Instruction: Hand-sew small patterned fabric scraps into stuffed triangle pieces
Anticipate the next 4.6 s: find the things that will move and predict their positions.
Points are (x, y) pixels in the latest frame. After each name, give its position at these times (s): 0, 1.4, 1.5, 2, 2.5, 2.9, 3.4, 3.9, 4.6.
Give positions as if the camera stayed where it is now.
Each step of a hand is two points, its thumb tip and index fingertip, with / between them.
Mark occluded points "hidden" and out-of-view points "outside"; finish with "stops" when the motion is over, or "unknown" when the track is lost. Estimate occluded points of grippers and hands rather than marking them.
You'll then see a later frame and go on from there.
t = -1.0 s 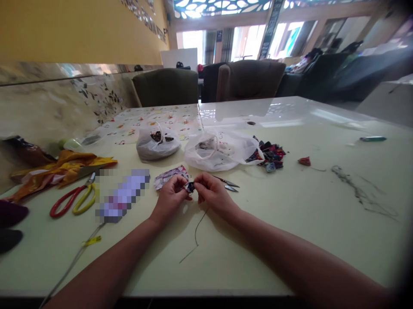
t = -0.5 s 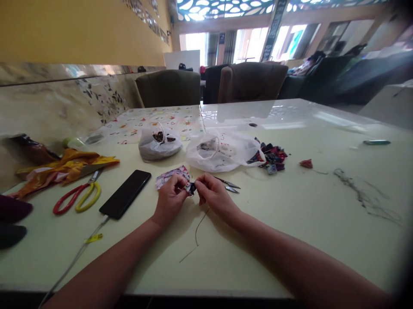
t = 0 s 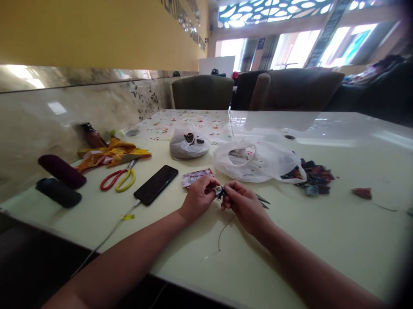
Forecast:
sewing needle with dark thread: (221, 233) (232, 232) (232, 232) (230, 232) (229, 236) stops
left hand: (213, 191)/(218, 187) (224, 195)/(223, 178) (227, 195)/(226, 178) (220, 194)/(222, 183) (217, 190)/(215, 185) (218, 190)/(212, 187) (218, 190)/(213, 189) (219, 190)/(218, 184) (220, 195)/(216, 192)
right hand: (223, 186)/(226, 191) (232, 183)/(232, 187) (233, 182)/(232, 186) (227, 184)/(227, 188) (223, 188)/(225, 189) (223, 190)/(226, 193) (223, 191)/(227, 194) (226, 188)/(228, 192) (224, 187)/(227, 193)

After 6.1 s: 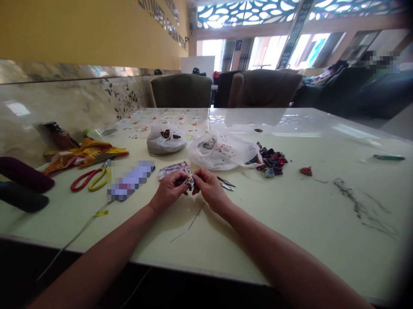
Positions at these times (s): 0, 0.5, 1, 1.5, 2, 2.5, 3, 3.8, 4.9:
left hand: (193, 184)/(190, 183) (187, 182)/(184, 179) (186, 181)/(188, 175) (184, 181)/(183, 176) (183, 182)/(184, 175) (183, 181)/(182, 175) (185, 181)/(184, 174) (187, 174)/(187, 177) (186, 172)/(182, 176)
right hand: (190, 175)/(194, 180) (187, 179)/(191, 182) (190, 177)/(193, 180) (188, 179)/(191, 183) (188, 181)/(191, 184) (187, 181)/(191, 187) (192, 176)/(194, 180) (187, 181)/(188, 184) (184, 183)/(188, 188)

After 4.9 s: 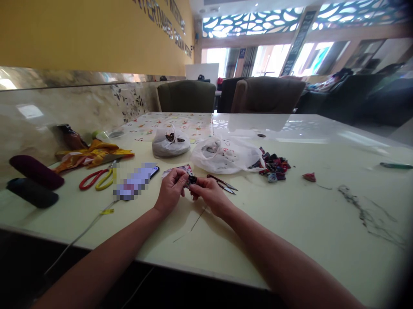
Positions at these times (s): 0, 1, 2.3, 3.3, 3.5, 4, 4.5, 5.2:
small dark patterned fabric piece: (192, 180) (187, 177) (184, 174) (192, 182) stops
sewing needle with dark thread: (197, 221) (204, 209) (215, 193) (201, 188) stops
right hand: (189, 184)/(192, 190) (200, 173)/(203, 179) (182, 227)/(183, 230) (198, 177)/(195, 181) (198, 177)/(194, 180) (198, 178)/(195, 182) (198, 181)/(196, 185) (196, 177)/(196, 183)

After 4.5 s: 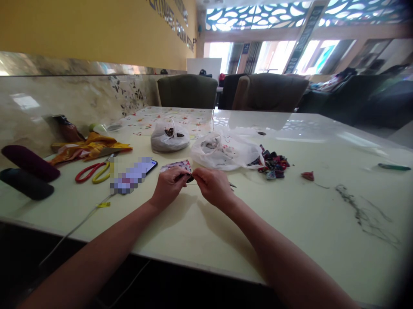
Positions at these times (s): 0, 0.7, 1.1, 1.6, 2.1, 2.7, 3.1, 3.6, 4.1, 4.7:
sewing needle with dark thread: (196, 183) (198, 183) (199, 184) (204, 197) (197, 183) (196, 183) (197, 182) (197, 181) (190, 186) (188, 188)

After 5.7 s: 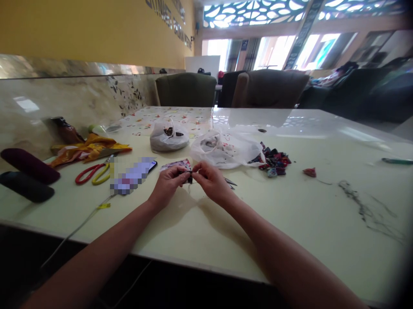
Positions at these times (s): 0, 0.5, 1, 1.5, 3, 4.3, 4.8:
sewing needle with dark thread: (189, 188) (192, 185) (192, 185) (193, 185) (191, 189) (197, 192) (196, 193)

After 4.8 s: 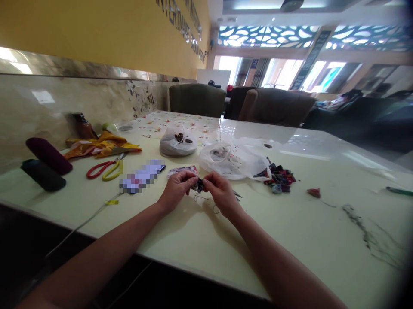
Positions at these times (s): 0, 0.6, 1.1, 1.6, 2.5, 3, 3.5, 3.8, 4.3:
small dark patterned fabric piece: (199, 185) (197, 186) (198, 186) (195, 181) (192, 175) (192, 175) (191, 176) (191, 176) (197, 180)
sewing needle with dark thread: (205, 199) (204, 199) (204, 199) (202, 197) (196, 194) (195, 193) (193, 193) (193, 193) (199, 194)
left hand: (198, 178)/(198, 180) (199, 179)/(198, 180) (200, 181)/(196, 184) (193, 176)/(193, 177) (192, 171)/(189, 171) (191, 171)/(189, 171) (191, 172)/(190, 173) (191, 172)/(190, 172) (197, 177)/(197, 176)
right hand: (202, 180)/(205, 184) (200, 183)/(202, 185) (200, 184)/(202, 186) (203, 183)/(202, 187) (208, 196)/(205, 199) (210, 197)/(206, 200) (210, 198)/(206, 201) (209, 198)/(206, 200) (206, 186)/(207, 189)

